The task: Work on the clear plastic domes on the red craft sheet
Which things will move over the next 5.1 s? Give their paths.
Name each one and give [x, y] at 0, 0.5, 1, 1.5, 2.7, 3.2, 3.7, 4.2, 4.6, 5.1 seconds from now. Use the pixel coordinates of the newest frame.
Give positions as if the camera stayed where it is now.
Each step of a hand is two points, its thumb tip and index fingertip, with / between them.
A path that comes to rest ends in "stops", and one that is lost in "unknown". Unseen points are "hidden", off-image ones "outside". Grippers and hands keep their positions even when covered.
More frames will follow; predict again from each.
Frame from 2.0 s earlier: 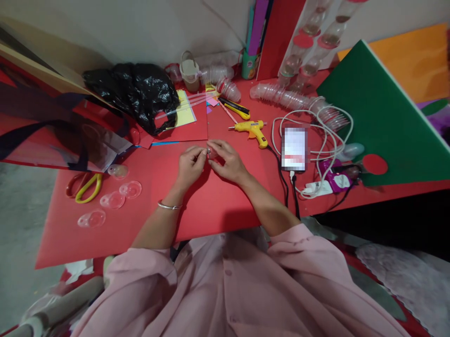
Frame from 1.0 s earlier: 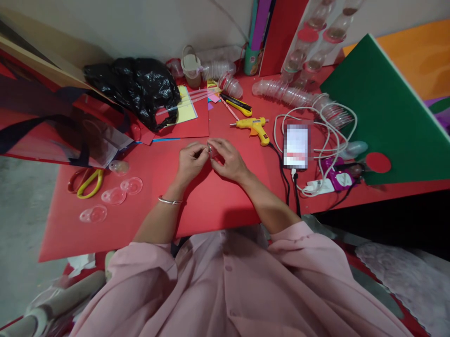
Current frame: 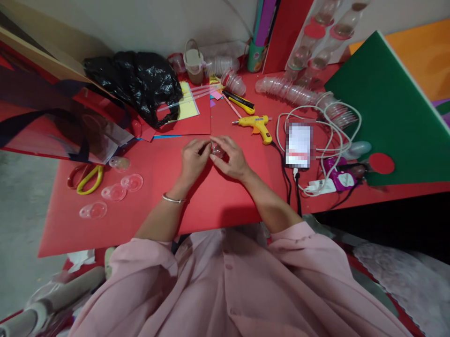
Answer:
clear plastic dome: [216, 149] [215, 149] [217, 148] [217, 147] [219, 149] [228, 144] [222, 144] [219, 149] stops
left hand: [211, 145]/[213, 147] [209, 145]/[210, 150] [211, 146]/[214, 150] [209, 144]/[212, 147] [210, 146]/[210, 154] [191, 136]/[191, 140] [210, 144]/[206, 147] [213, 149]/[212, 154] [215, 148]/[211, 155] [218, 144]/[210, 151]
right hand: [212, 156]/[207, 138] [211, 157]/[206, 139] [212, 155]/[208, 139] [214, 153]/[209, 139] [214, 154]/[211, 142] [227, 145]/[223, 137] [221, 150]/[220, 131] [215, 153]/[210, 139] [217, 153]/[210, 139] [215, 156]/[209, 134]

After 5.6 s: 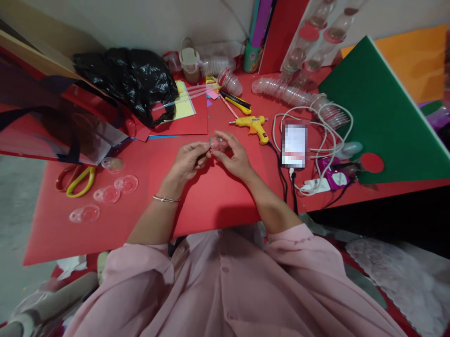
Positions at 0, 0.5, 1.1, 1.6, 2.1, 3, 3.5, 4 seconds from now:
right hand: [213, 152]/[213, 133] [211, 153]/[211, 133] [213, 152]/[213, 131] [213, 151]/[213, 131] [213, 151]/[214, 131] [214, 151]/[212, 135] [217, 147]/[212, 135] [209, 157]/[206, 140]

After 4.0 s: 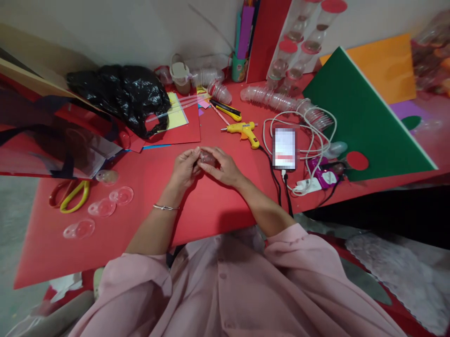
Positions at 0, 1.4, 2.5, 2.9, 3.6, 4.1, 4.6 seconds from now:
left hand: [202, 145]/[199, 160] [201, 151]/[199, 163] [203, 153]/[199, 163] [202, 157]/[199, 161] [200, 155]/[197, 163] [202, 152]/[198, 161] [200, 158]/[194, 165]
right hand: [202, 164]/[198, 148] [201, 162]/[199, 149] [200, 163]/[197, 150] [202, 161]/[198, 149] [202, 162]/[198, 149] [198, 162]/[199, 149] [209, 152]/[208, 147]

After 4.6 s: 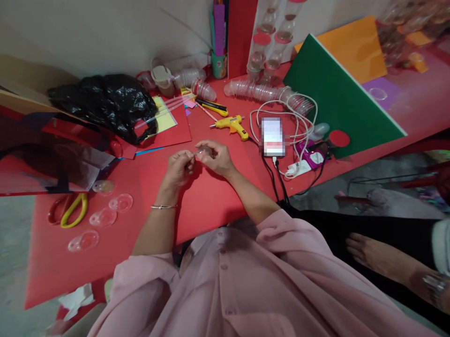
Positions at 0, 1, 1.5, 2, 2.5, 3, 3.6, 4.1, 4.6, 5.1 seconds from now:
right hand: [201, 149]/[199, 144] [210, 132]/[202, 140] [209, 136]/[204, 138] [195, 154]/[196, 140] [192, 158]/[191, 145] [193, 156]/[194, 144] [205, 145]/[203, 146] stops

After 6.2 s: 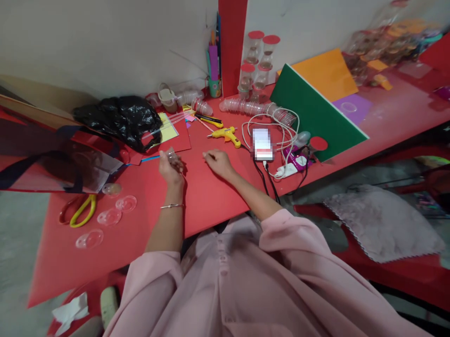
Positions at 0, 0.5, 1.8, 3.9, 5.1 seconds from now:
clear plastic dome: [173, 157] [160, 155] [231, 160] [184, 148] [184, 148]
red craft sheet: [196, 187] [196, 187] [196, 187] [203, 197] [194, 210]
left hand: [156, 149]/[173, 151] [145, 148]/[162, 154] [253, 237]/[257, 228] [160, 224]/[155, 216] [143, 207]/[143, 200]
right hand: [202, 157]/[201, 162] [205, 177]/[208, 161] [230, 159]/[229, 157] [245, 192]/[245, 189] [243, 221]/[236, 201]

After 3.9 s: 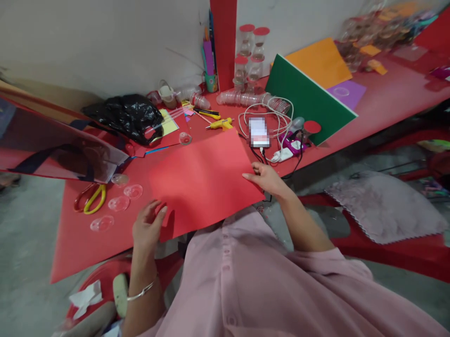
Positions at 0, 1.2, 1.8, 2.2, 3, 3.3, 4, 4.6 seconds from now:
clear plastic dome: [185, 139] [185, 139] [185, 139] [185, 139] [217, 148] [207, 141] [203, 137] [204, 137]
red craft sheet: [204, 183] [196, 192] [201, 179] stops
left hand: [165, 207]/[161, 202] [150, 189]/[149, 185] [184, 182]/[185, 185] [191, 140]/[182, 130] [219, 151]/[216, 143] [211, 142]/[204, 138] [207, 140]/[201, 133] [208, 141]/[202, 133]
right hand: [243, 174]/[243, 172] [241, 197]/[234, 179] [220, 175]/[217, 167] [206, 146]/[205, 143] [228, 154]/[225, 149] [210, 148]/[209, 132] [206, 137]/[208, 133] [209, 136]/[208, 138]

